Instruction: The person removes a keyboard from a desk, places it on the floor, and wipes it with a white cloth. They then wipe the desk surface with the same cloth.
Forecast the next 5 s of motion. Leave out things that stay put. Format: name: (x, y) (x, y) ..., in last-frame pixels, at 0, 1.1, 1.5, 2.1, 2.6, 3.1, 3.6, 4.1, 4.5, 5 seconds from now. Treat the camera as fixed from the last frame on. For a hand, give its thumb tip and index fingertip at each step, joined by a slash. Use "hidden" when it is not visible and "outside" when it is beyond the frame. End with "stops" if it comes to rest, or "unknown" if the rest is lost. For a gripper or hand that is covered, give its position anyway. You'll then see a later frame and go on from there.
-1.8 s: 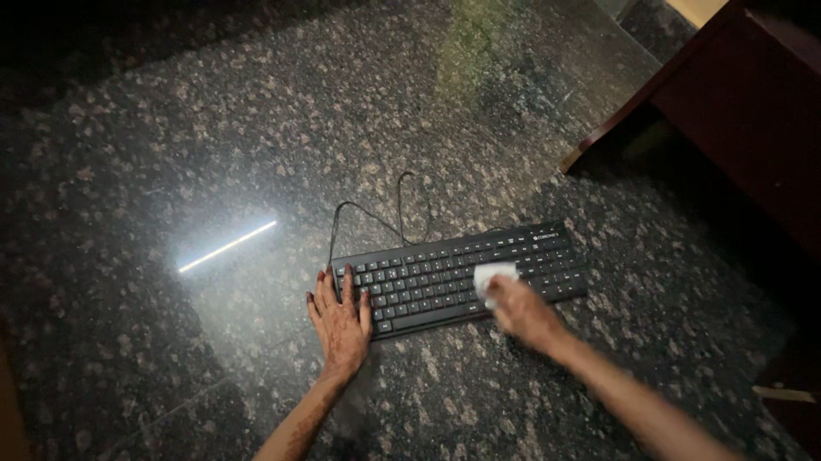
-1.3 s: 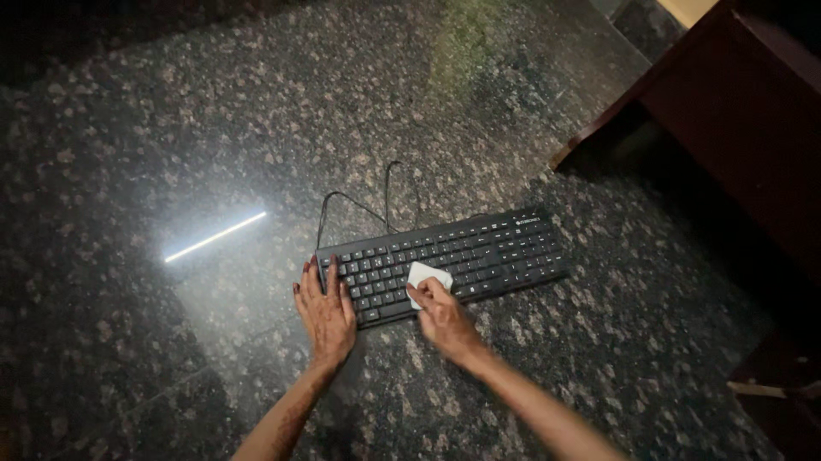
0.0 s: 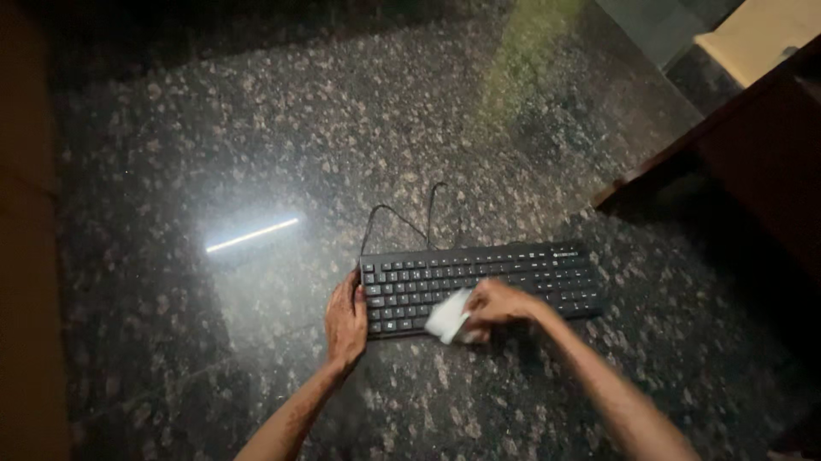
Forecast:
white cloth: (450, 315) (397, 287) (386, 297) (490, 313) (476, 307) (521, 317) (525, 300) (524, 294) (529, 302) (544, 296)
left hand: (357, 284)/(354, 268) (352, 277)/(363, 270) (357, 279)/(361, 267) (385, 289)/(377, 258) (405, 296)/(400, 265) stops
right hand: (476, 282)/(476, 275) (412, 269)/(421, 280) (398, 291)/(402, 290) (506, 291)/(511, 298) (503, 267)/(508, 273) (551, 303)/(559, 303) (540, 286)/(547, 279) (525, 310)/(526, 288) (538, 307)/(540, 297) (542, 300)/(544, 290)

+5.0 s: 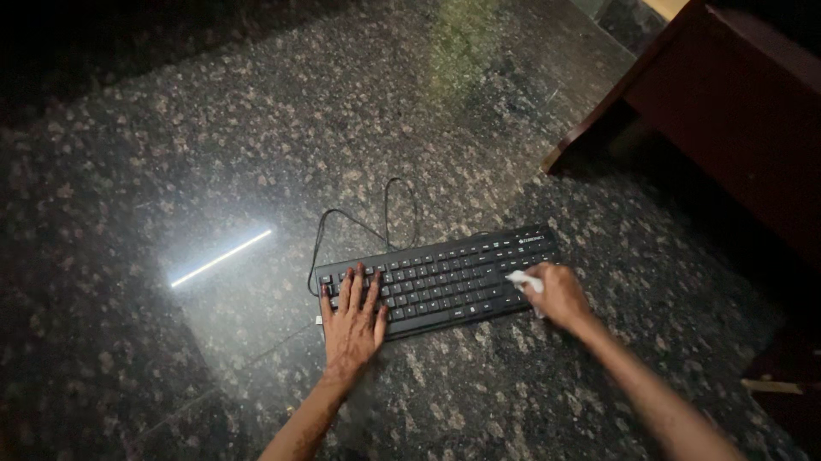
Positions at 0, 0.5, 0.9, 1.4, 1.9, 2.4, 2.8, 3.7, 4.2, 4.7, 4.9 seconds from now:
white cloth: (525, 280) (556, 284) (583, 324) (537, 315) (587, 281) (565, 265) (507, 292) (552, 250) (416, 291) (476, 265) (467, 259)
left hand: (385, 306)/(375, 270) (385, 306)/(378, 270) (386, 307)/(377, 271) (384, 307)/(377, 271) (385, 310)/(378, 273) (386, 311)/(379, 274) (385, 309)/(377, 272) (389, 307)/(380, 270) (349, 294)/(336, 269) (312, 301)/(300, 278) (323, 311)/(302, 283)
right hand: (523, 286)/(523, 275) (551, 284)/(555, 274) (563, 320)/(568, 309) (547, 301)/(549, 291) (568, 280)/(576, 277) (573, 262)/(573, 257) (533, 276)/(528, 268) (554, 263)/(545, 252) (429, 316)/(406, 301) (474, 285)/(459, 261) (464, 280)/(450, 256)

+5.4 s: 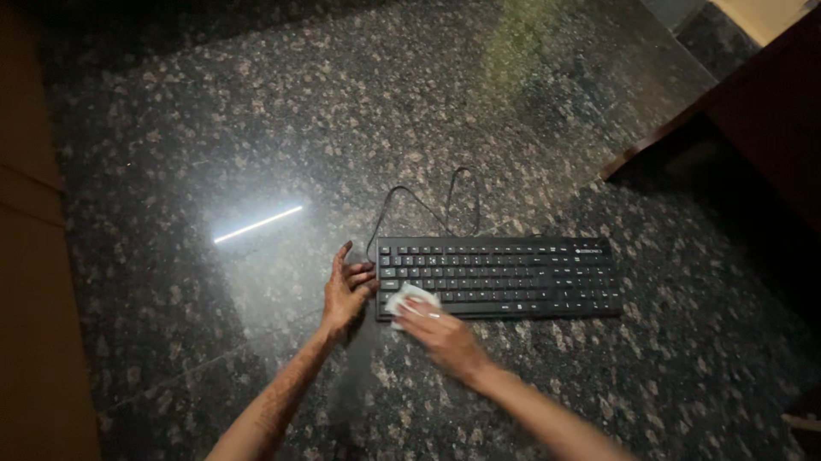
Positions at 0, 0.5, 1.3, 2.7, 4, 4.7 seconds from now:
black wired keyboard: (496, 278) (496, 278) (496, 278) (499, 277) (490, 273) (530, 267)
white cloth: (412, 303) (598, 291) (582, 259) (501, 263) (672, 315) (637, 239)
left hand: (372, 286)/(348, 246) (364, 286)/(360, 250) (362, 280)/(360, 254) (374, 283)/(375, 267) (369, 266)/(369, 259) (431, 252)/(424, 234)
right hand: (436, 329)/(404, 311) (592, 321)/(584, 286) (600, 279)/(592, 254) (526, 276)/(513, 256) (676, 328)/(680, 315) (634, 257)/(641, 243)

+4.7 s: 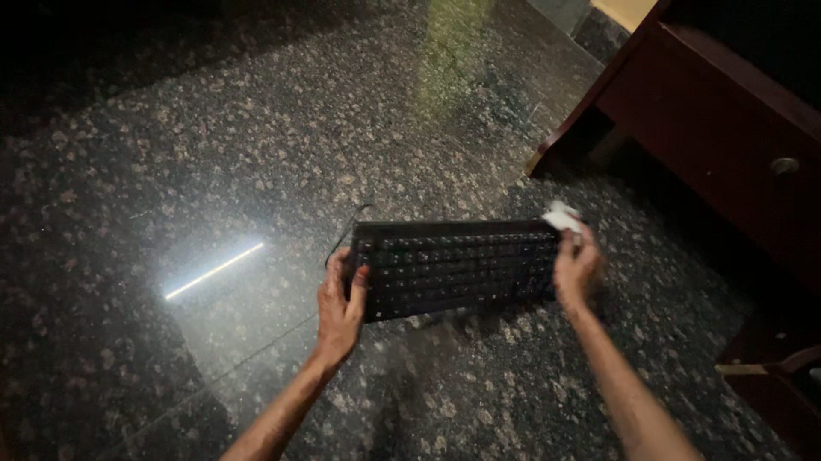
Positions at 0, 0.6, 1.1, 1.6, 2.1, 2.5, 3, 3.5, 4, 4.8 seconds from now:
black wired keyboard: (458, 268) (469, 276) (471, 267) (473, 245) (472, 241) (473, 238) (438, 216) (462, 237) (460, 268) (444, 273)
white cloth: (563, 219) (537, 232) (579, 241) (546, 294) (435, 124) (455, 107) (465, 304) (533, 251) (459, 216) (564, 250)
left hand: (361, 270)/(353, 254) (375, 296)/(363, 273) (363, 282)/(355, 268) (414, 279)/(379, 232) (440, 240)/(364, 181) (435, 238)/(334, 185) (395, 210)/(377, 169) (408, 265)/(396, 218) (364, 282)/(365, 255) (347, 289)/(345, 275)
right hand: (564, 237)/(568, 222) (562, 248)/(546, 221) (581, 252)/(581, 239) (562, 283)/(561, 274) (489, 156)/(450, 133) (509, 149)/(465, 130) (455, 308)/(475, 271) (519, 253)/(518, 240) (465, 213)/(447, 167) (579, 260)/(567, 231)

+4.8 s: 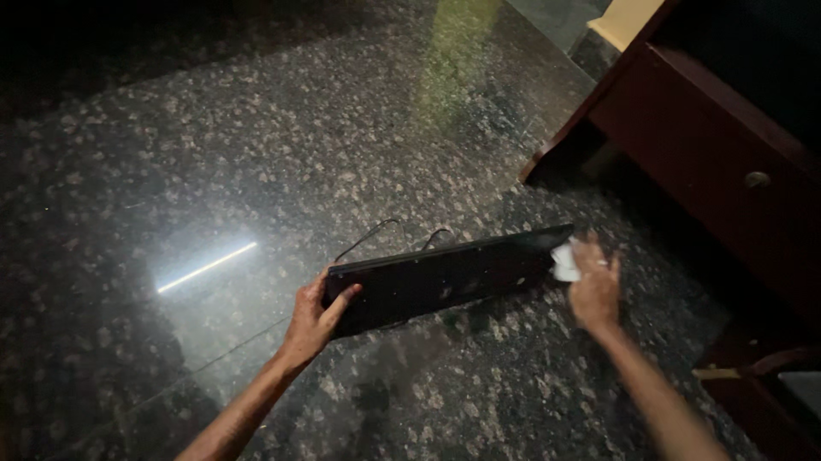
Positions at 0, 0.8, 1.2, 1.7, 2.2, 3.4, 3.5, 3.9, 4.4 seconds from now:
white cloth: (566, 262) (352, 303) (506, 231) (432, 294) (362, 352) (398, 252) (344, 290) (424, 334) (557, 255)
left hand: (354, 287)/(353, 273) (315, 295)/(347, 290) (318, 291)/(344, 294) (341, 301)/(344, 297) (343, 298)/(346, 297) (322, 287)/(343, 290) (309, 284)/(341, 289) (335, 285)/(345, 286) (331, 285)/(339, 284)
right hand: (580, 273)/(570, 244) (371, 310)/(358, 279) (504, 237)/(503, 225) (447, 303)/(433, 292) (383, 356)/(359, 348) (406, 270)/(388, 257) (363, 313)/(335, 299) (432, 352)/(422, 349) (567, 260)/(564, 242)

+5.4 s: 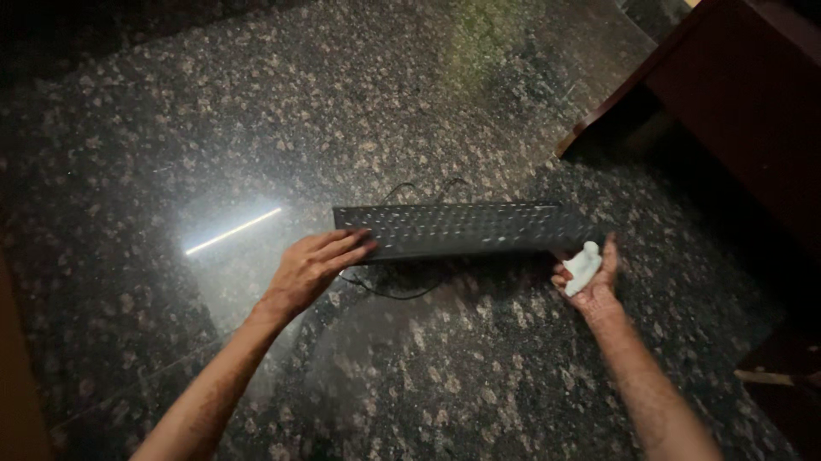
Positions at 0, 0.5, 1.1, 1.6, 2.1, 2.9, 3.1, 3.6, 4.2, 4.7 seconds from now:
black wired keyboard: (470, 230) (472, 278) (517, 314) (511, 316) (511, 316) (511, 316) (511, 316) (500, 319) (472, 311) (465, 326)
white cloth: (581, 268) (480, 336) (565, 365) (589, 338) (567, 204) (491, 241) (492, 248) (460, 222) (467, 136) (507, 103)
left hand: (342, 256)/(371, 243) (372, 375)/(395, 362) (441, 336)/(458, 315) (431, 264)/(433, 248) (385, 193)/(378, 190) (352, 107)/(342, 104) (345, 110)/(333, 108) (360, 102)/(346, 101) (393, 134)/(385, 112) (496, 190)/(493, 178)
right hand: (607, 236)/(574, 245) (472, 303)/(471, 317) (540, 342)/(544, 347) (574, 314)/(576, 317) (559, 203)/(569, 195) (503, 251)/(488, 230) (505, 246)/(492, 239) (477, 237)/(468, 220) (478, 171)/(471, 148) (520, 130)/(509, 113)

